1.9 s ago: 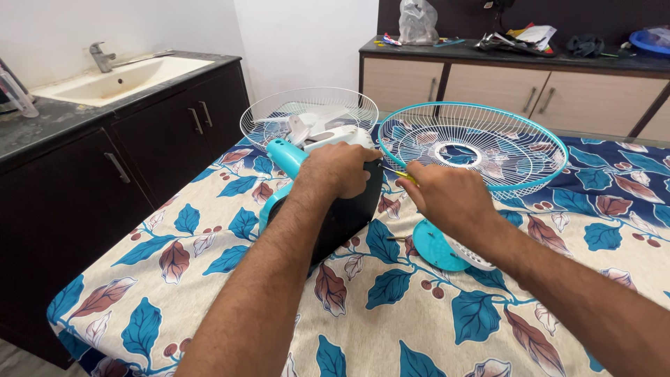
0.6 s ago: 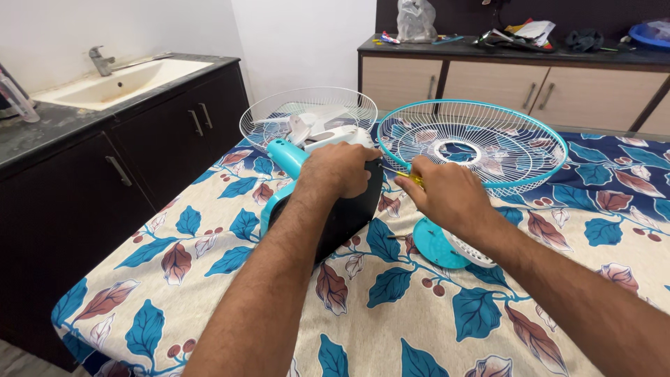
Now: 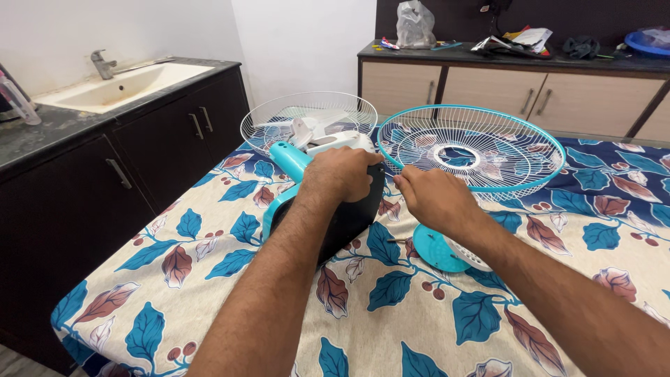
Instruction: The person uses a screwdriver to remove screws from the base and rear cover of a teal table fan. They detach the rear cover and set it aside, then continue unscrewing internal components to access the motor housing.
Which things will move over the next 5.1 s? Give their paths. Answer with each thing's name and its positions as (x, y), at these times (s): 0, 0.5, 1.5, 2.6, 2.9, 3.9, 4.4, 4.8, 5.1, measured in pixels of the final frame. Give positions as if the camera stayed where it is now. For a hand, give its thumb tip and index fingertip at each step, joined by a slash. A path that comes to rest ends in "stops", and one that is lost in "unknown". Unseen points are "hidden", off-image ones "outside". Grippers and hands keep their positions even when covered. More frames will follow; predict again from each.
teal table fan body: (292, 187) (291, 188) (292, 190) (291, 190) (293, 194) (312, 139) stops
black base cover plate: (354, 215) (351, 214) (353, 214) (355, 216) (357, 217) (313, 207) stops
yellow screwdriver: (398, 176) (393, 168) (394, 170) (447, 166) (422, 175) (388, 202) (389, 203) (386, 204) (383, 206)
left hand: (364, 182)/(380, 160) (365, 180)/(379, 158) (364, 181)/(379, 158) (369, 185)/(380, 157) (371, 192)/(375, 161) (329, 161)/(330, 127) stops
right hand: (398, 181)/(409, 189) (377, 171)/(387, 173) (381, 169)/(388, 178) (433, 160)/(422, 160) (412, 179)/(403, 172) (396, 202)/(398, 217) (395, 202)/(397, 221) (388, 209)/(395, 222) (374, 211)/(396, 215)

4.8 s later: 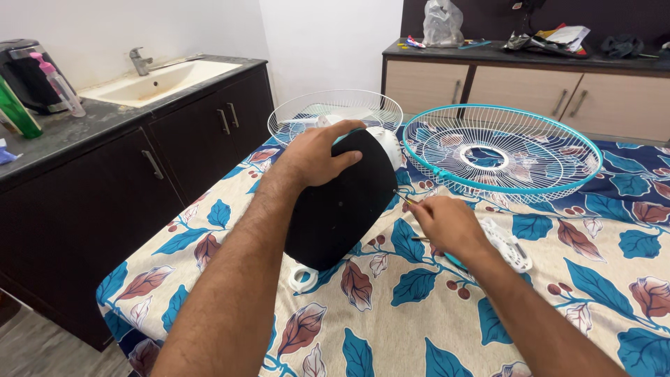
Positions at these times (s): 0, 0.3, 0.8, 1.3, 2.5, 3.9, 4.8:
teal table fan body: (341, 137) (340, 138) (344, 137) (345, 141) (290, 151) hidden (286, 153)
right hand: (412, 207)/(418, 220) (399, 207)/(420, 212) (407, 207)/(427, 213) (415, 199)/(424, 231) (409, 200)/(415, 213) (407, 203)/(423, 203) (406, 199)/(417, 212)

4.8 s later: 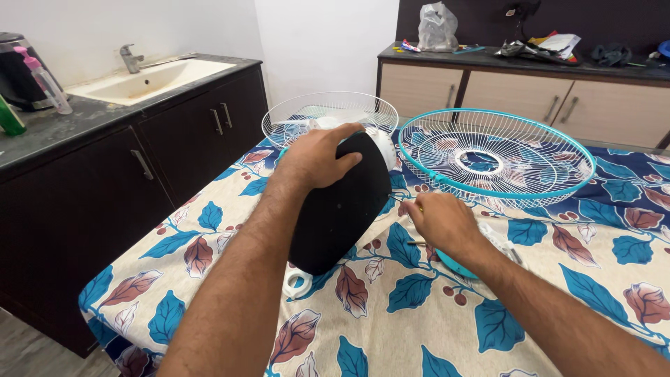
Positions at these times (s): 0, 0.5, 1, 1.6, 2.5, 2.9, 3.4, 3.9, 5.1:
teal table fan body: (283, 155) (281, 154) (297, 141) (291, 155) (291, 146) (291, 147) (290, 147) (291, 152) (293, 166)
black base cover plate: (340, 204) (339, 204) (370, 175) (357, 199) (342, 206) (344, 206) (342, 205) (347, 205) (351, 211)
yellow screwdriver: (404, 202) (406, 202) (407, 204) (408, 205) (405, 193) (401, 194) (401, 195) (399, 198) (447, 184)
left hand: (356, 158)/(359, 126) (355, 158)/(357, 126) (379, 144)/(382, 120) (370, 157)/(375, 125) (360, 157)/(365, 125) (361, 156)/(364, 123) (359, 157)/(362, 125) (364, 159)/(368, 127) (378, 170)/(379, 127)
right hand: (404, 203)/(415, 217) (412, 202)/(419, 218) (427, 195)/(430, 203) (411, 207)/(420, 212) (396, 192)/(404, 200) (395, 191)/(401, 198) (392, 193)/(397, 192) (393, 199)/(398, 193) (455, 194)/(450, 188)

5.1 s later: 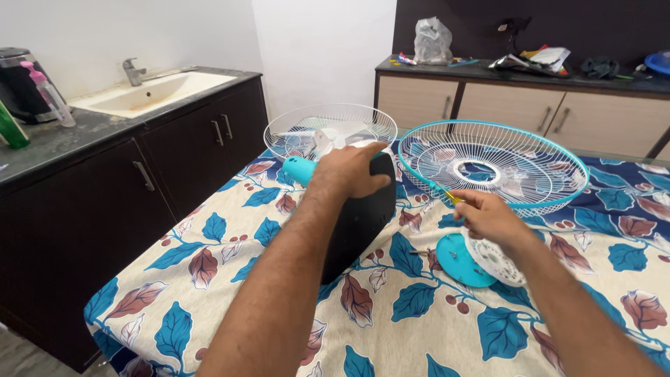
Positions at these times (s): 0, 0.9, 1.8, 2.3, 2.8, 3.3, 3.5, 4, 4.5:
teal table fan body: (304, 176) (321, 214) (319, 220) (325, 219) (325, 218) (361, 217) stops
black base cover plate: (358, 220) (364, 223) (362, 227) (363, 230) (365, 224) (413, 292) (413, 292) (415, 278) (505, 192)
yellow screwdriver: (451, 196) (410, 140) (394, 139) (387, 115) (424, 120) (444, 183) (434, 215) (442, 204) (572, 166)
left hand: (385, 181)/(386, 140) (370, 182)/(377, 170) (362, 180)/(372, 167) (372, 187)/(373, 172) stops
right hand: (460, 206)/(454, 200) (417, 120)/(403, 136) (399, 111)/(388, 124) (379, 111)/(372, 124) (420, 100)/(408, 118) (432, 198)/(442, 198) (432, 231)/(437, 216) (440, 216)/(437, 213) (558, 177)/(554, 174)

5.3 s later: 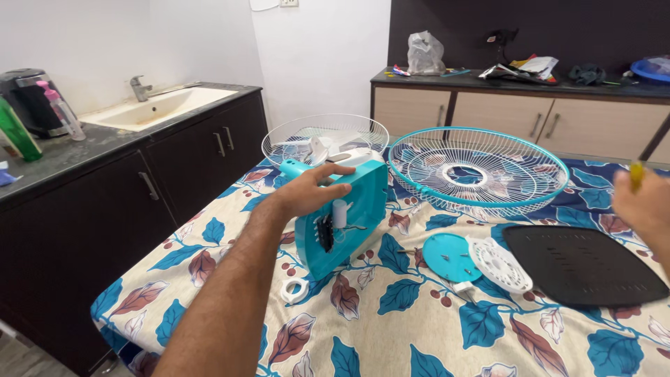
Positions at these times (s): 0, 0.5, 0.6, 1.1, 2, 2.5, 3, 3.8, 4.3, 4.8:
teal table fan body: (341, 215) (340, 226) (344, 221) (342, 211) (320, 197) stops
yellow screwdriver: (635, 176) (420, 181) (397, 208) (364, 227) (332, 216) (323, 223) (326, 225) (323, 224) stops
left hand: (350, 190)/(352, 172) (341, 211)/(340, 180) (336, 217)/(328, 174) (330, 232)/(316, 212) (300, 224)/(297, 218) (301, 223)/(297, 215) stops
right hand: (619, 177)/(629, 196) (425, 169)/(411, 178) (400, 195)/(388, 199) (362, 223)/(349, 214) (331, 219)/(336, 221) (316, 227)/(324, 231) (323, 226)/(325, 240) (322, 235)/(343, 236) (311, 226)/(325, 223) (312, 223)/(328, 223)

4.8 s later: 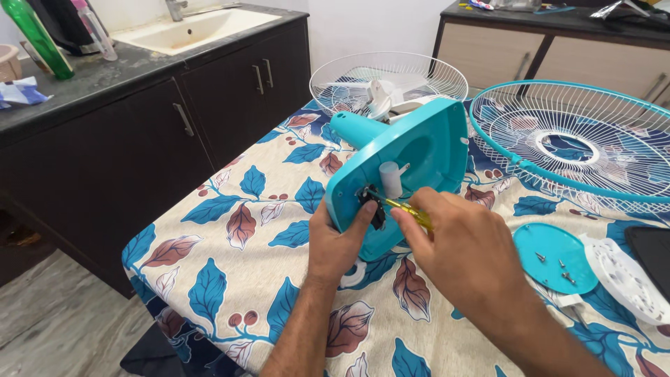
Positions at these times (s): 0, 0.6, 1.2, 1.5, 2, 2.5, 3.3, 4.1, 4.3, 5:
teal table fan body: (397, 171) (397, 172) (398, 172) (399, 171) (400, 172) (399, 172) (401, 172) (404, 172) (403, 174) (414, 172)
yellow screwdriver: (410, 212) (392, 205) (403, 210) (393, 205) (395, 205) (404, 214) (409, 214) (408, 212) (412, 213) (377, 207)
left hand: (373, 206)/(363, 190) (373, 207)/(365, 194) (374, 207)/(365, 195) (374, 207)/(365, 194) (375, 207)/(365, 195) (375, 207)/(367, 195) (377, 206)/(367, 192) (380, 207)/(369, 194) (380, 207)/(369, 192) (386, 218)/(354, 175)
right hand: (396, 215)/(414, 215) (402, 213)/(416, 224) (395, 215)/(418, 225) (398, 214)/(417, 226) (399, 214)/(422, 225) (396, 222)/(421, 224) (397, 218)/(422, 211) (396, 226)/(426, 214) (394, 221)/(418, 219) (380, 197)/(395, 196)

